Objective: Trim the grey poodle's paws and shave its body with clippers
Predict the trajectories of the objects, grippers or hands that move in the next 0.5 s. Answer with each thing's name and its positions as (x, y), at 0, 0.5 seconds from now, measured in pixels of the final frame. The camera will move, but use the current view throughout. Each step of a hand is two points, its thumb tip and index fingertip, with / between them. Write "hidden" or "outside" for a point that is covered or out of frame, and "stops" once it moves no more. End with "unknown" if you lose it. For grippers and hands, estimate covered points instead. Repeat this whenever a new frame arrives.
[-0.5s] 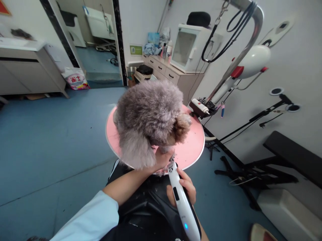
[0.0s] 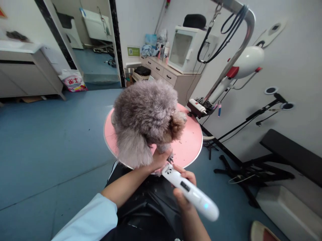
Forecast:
white and black electric clippers: (191, 192) (195, 187)
right hand: (177, 189)/(182, 175) (182, 176)/(189, 171)

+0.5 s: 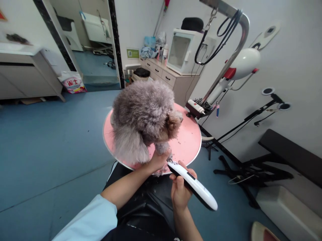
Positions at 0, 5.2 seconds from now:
white and black electric clippers: (193, 185) (167, 167)
right hand: (180, 175)/(187, 171) (162, 176)/(158, 166)

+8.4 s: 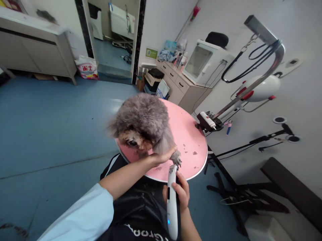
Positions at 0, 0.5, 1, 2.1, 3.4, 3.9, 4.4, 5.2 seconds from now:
white and black electric clippers: (172, 201) (175, 189) (172, 188) (182, 201) hidden (181, 199) (199, 186) (195, 195)
right hand: (166, 184)/(171, 182) (173, 176)/(172, 178) (174, 178)/(170, 177) (179, 184)/(177, 186) unknown

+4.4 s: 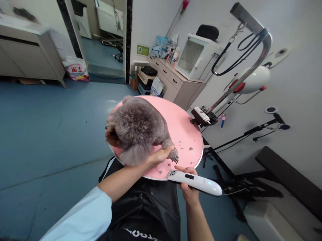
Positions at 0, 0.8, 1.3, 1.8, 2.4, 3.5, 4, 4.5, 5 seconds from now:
white and black electric clippers: (195, 182) (192, 191) (181, 190) (186, 196) (181, 191) (171, 192) (181, 175) (158, 174) (164, 173)
grey poodle: (137, 129) (138, 129) (138, 129) (139, 129) (137, 129) (139, 128) (137, 128) (132, 126) (124, 122)
left hand: (174, 145)/(176, 153) (176, 148)/(181, 155) (175, 146)/(181, 153) (174, 144)/(179, 150) (175, 146)/(181, 152) (178, 149)/(182, 155) (175, 150)/(177, 156) unknown
right hand: (183, 184)/(183, 171) (180, 177)/(187, 175) (172, 179)/(181, 175) (177, 185)/(186, 178) (173, 180)/(182, 175) (169, 177)/(171, 181) (172, 177)/(171, 167) (151, 176)/(151, 171) (170, 171)/(158, 166)

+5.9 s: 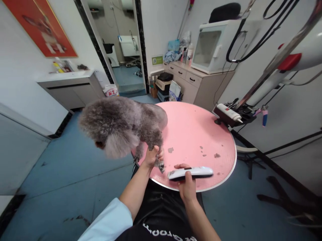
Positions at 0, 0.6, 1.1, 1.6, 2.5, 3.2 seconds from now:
white and black electric clippers: (184, 175) (187, 168) (189, 167) (186, 171) (183, 189) (175, 198)
grey poodle: (126, 124) (124, 121) (126, 119) (124, 119) stops

